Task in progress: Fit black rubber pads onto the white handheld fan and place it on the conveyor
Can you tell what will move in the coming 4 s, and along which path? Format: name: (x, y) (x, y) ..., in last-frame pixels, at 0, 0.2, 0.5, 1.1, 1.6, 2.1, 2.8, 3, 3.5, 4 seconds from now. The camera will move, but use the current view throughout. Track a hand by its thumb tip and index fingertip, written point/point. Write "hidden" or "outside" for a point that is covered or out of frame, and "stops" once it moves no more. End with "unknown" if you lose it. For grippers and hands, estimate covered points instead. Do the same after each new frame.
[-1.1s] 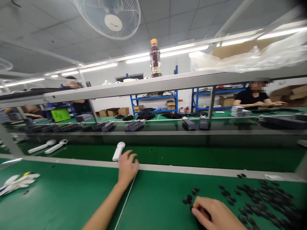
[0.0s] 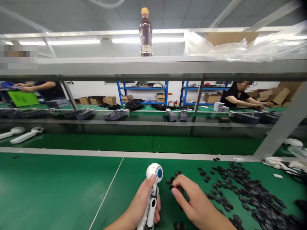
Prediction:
white handheld fan: (153, 194) (142, 191) (137, 199) (144, 197) (147, 199) (143, 195) (140, 188) (138, 186) (138, 186) (137, 178)
black rubber pad: (171, 187) (165, 191) (161, 197) (162, 197) (162, 198) (161, 200) hidden hidden hidden hidden
left hand: (154, 174)/(160, 191) (150, 176)/(160, 202) (155, 183)/(159, 188) (159, 183)/(161, 184) (158, 184)/(165, 196) (155, 182)/(162, 199) unknown
right hand: (175, 189)/(174, 194) (168, 193)/(168, 196) (164, 197)/(166, 203) (164, 195)/(170, 199) (165, 198)/(161, 179) (189, 181)/(188, 183) (171, 196)/(171, 200) (168, 204)/(174, 210) (167, 198)/(173, 210) outside/(178, 223)

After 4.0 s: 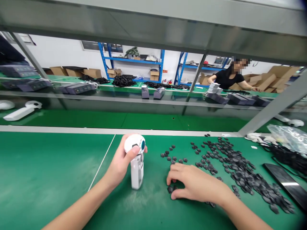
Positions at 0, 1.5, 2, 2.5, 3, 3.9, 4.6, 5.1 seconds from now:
white handheld fan: (136, 160) (152, 159) (151, 156) (142, 152) (145, 155) (149, 155) (155, 155) (156, 151)
black rubber pad: (171, 189) (161, 178) (159, 174) (143, 160) (150, 166) hidden hidden hidden
black rubber pad: hidden hidden hidden (164, 155) (161, 169) (165, 166) (161, 173) (161, 166)
left hand: (141, 147)/(141, 140) (156, 179)/(159, 158) (156, 179)/(157, 156) (149, 160)/(147, 149) (154, 166)/(150, 153) (157, 171)/(155, 155) (159, 179)/(164, 164) (163, 170)/(163, 162)
right hand: (173, 197)/(171, 188) (160, 179)/(167, 183) (160, 175)/(163, 179) (168, 157)/(163, 152) (164, 170)/(162, 173) (166, 166)/(167, 168) (161, 173)/(167, 179) (162, 167)/(166, 174)

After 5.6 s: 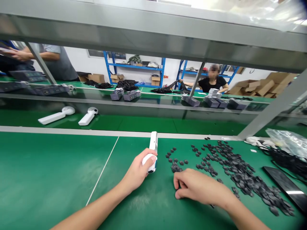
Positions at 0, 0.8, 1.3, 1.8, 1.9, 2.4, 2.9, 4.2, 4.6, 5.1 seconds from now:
white handheld fan: (153, 151) (165, 163) (170, 169) (170, 163) (169, 163) (166, 165) (156, 154) (166, 165) (160, 158) (153, 157)
black rubber pad: (172, 185) (165, 177) hidden hidden hidden hidden (162, 166) hidden (161, 172) hidden
left hand: (155, 155)/(156, 156) (165, 187)/(166, 169) (163, 194)/(167, 172) (167, 192)/(164, 168) (167, 192)/(164, 169) (164, 185)/(162, 172) (163, 172)/(159, 162) (161, 185)/(162, 173) (164, 183)/(162, 168) (158, 168)/(156, 167)
right hand: (179, 197)/(181, 194) (164, 179)/(166, 182) (166, 183)/(164, 182) (164, 178)/(165, 182) (165, 180)/(165, 183) (167, 180)/(163, 180) (163, 169)/(164, 171) (161, 181)/(161, 181) (161, 175)/(164, 182) (188, 151)/(186, 156)

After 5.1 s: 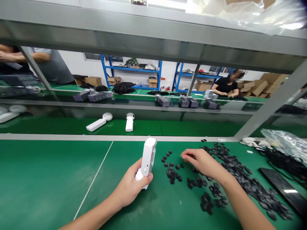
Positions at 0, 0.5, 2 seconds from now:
white handheld fan: (147, 162) (155, 129) (170, 121)
white handheld fan: (130, 122) (130, 122) (143, 126)
left hand: (152, 174)/(151, 173) (161, 138)/(157, 137) (145, 121)/(141, 117)
right hand: (183, 155)/(182, 160) (185, 162)/(184, 162) (173, 167)/(176, 172)

